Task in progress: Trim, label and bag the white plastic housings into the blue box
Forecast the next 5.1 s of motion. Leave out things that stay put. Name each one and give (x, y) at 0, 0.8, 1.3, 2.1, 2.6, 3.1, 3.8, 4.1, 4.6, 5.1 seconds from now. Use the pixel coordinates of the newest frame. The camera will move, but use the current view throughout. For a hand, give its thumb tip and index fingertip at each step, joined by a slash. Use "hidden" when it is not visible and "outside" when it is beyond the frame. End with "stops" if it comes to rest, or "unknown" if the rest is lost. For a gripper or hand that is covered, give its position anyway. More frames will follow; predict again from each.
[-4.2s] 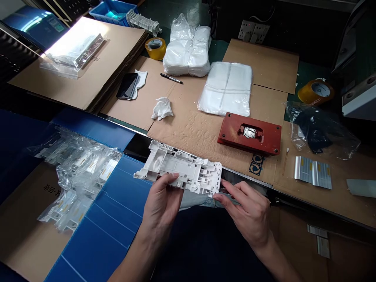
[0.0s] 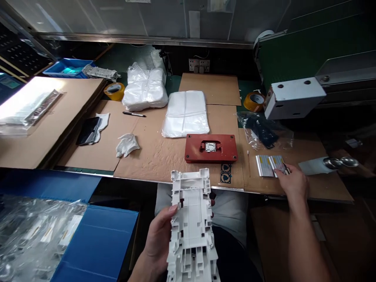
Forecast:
white plastic housing: (192, 226) (201, 202) (203, 203) (203, 214) (199, 220) (201, 214) (201, 219) (201, 224) (199, 221) (197, 222)
utility knife: hidden hidden hidden (223, 202) (220, 224) (219, 221) (219, 226) (218, 231) (215, 223) (213, 223)
silver metal plate with yellow strips: hidden (205, 196) (206, 197) (202, 205) (199, 215) (200, 212) (200, 214) (199, 219) (198, 215) (195, 215)
left hand: (181, 207)/(187, 206) (201, 202)/(193, 184) (206, 205)/(201, 187) (201, 210)/(200, 191) (208, 230)/(195, 203) (209, 224)/(195, 200) (210, 228)/(196, 203) (210, 236)/(196, 206) (210, 231)/(196, 203) (208, 232)/(194, 206)

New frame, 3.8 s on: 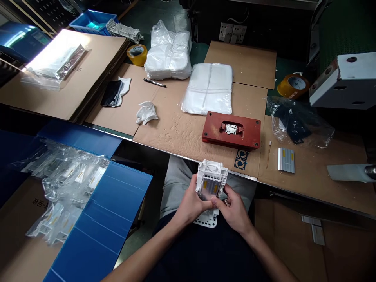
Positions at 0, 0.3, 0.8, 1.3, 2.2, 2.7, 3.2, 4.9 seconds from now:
white plastic housing: (209, 193) (208, 197) (206, 194) (204, 195) (205, 197) (206, 188) (203, 185) (154, 128)
utility knife: (227, 202) (225, 207) (222, 199) (221, 199) (222, 204) (225, 186) (230, 182) hidden
silver metal plate with yellow strips: (210, 188) (209, 193) (207, 189) (204, 189) (205, 192) (206, 179) (203, 174) (159, 126)
crumpled white cloth: (146, 113) (146, 113) (146, 113) (146, 113) (146, 113) (146, 113) (146, 113) (156, 115)
left hand: (219, 202)/(207, 178) (218, 209)/(206, 180) (217, 204)/(206, 178) (216, 205)/(204, 181) (215, 209)/(205, 182) (217, 194)/(208, 174) (211, 186)/(207, 171) (147, 116)/(147, 117)
right hand: (214, 197)/(212, 182) (213, 202)/(211, 188) (211, 198)/(210, 183) (208, 198)/(207, 184) (209, 202)/(209, 188) (212, 187)/(209, 176) (213, 183)/(212, 171) unknown

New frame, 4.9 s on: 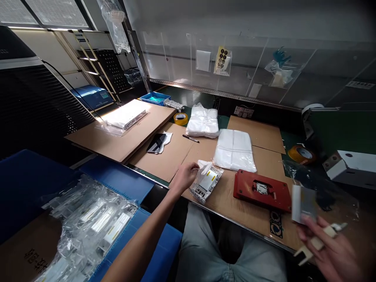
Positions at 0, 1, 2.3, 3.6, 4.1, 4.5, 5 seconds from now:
white plastic housing: (207, 182) (207, 182) (207, 182) (207, 182) (221, 200) (234, 218) (257, 246)
utility knife: hidden (219, 197) (289, 229) hidden outside outside (335, 263)
silver metal plate with yellow strips: (208, 179) (208, 179) (208, 179) hidden hidden hidden (266, 227)
silver metal plate with yellow strips: hidden (210, 181) (271, 197) (340, 220) (338, 228) stops
crumpled white cloth: (204, 167) (199, 182) (208, 189) (194, 144) stops
cotton swab: hidden hidden hidden (319, 213) outside (365, 237) (288, 220)
left hand: (200, 168)/(198, 168) (206, 198)/(204, 190) (205, 189)/(206, 178) unknown

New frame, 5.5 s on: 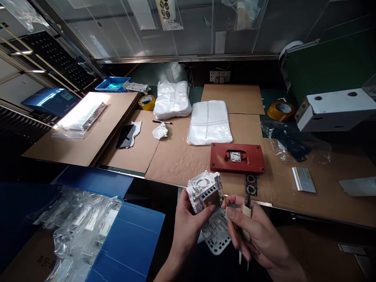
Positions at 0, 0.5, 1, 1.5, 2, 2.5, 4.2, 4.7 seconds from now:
white plastic housing: (210, 210) (212, 219) (217, 225) (223, 233) (215, 235) (211, 224) (207, 209) (208, 215)
utility knife: (246, 223) (272, 218) (259, 213) (248, 209) (241, 226) (265, 192) (294, 194) (244, 226)
silver metal plate with yellow strips: (211, 204) (209, 207) (212, 213) (221, 220) (217, 226) (214, 214) hidden hidden
cotton swab: (225, 201) (248, 182) (273, 179) (292, 177) stops
black square gasket: (251, 190) (251, 190) (251, 190) (251, 190) (251, 190) (253, 186) (269, 173) (212, 216)
left hand: (215, 203)/(201, 186) (208, 199)/(203, 187) (210, 201)/(208, 193) (222, 210)/(217, 194) (229, 224)/(208, 191) (225, 207)/(201, 183) (215, 213)/(206, 209) (214, 218)/(209, 213)
right hand: (227, 204)/(222, 208) (250, 201)/(248, 201) unknown

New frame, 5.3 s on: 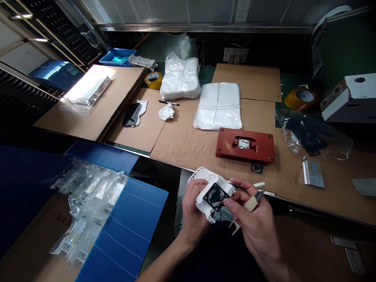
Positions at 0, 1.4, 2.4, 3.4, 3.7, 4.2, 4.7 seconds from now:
white plastic housing: (211, 194) (210, 194) (225, 187) (249, 135) (248, 133) (204, 154) (165, 202)
utility knife: (249, 206) (252, 209) (243, 222) hidden hidden (278, 133) (207, 115)
silver metal plate with yellow strips: hidden hidden (221, 190) hidden hidden (199, 153) (164, 196)
black square gasket: (216, 196) (214, 195) (200, 175) hidden hidden hidden (139, 186)
left hand: (218, 200)/(214, 194) (216, 197)/(214, 193) (222, 186)/(215, 169) (193, 186)/(193, 179) (195, 181)/(196, 177) (197, 184)/(202, 159) (168, 206)/(169, 187)
right hand: (225, 199)/(231, 182) (229, 198)/(231, 185) (252, 190)/(246, 172) (253, 147)/(246, 111) (254, 146)/(244, 121) (250, 135)/(243, 130) (202, 122)/(204, 118)

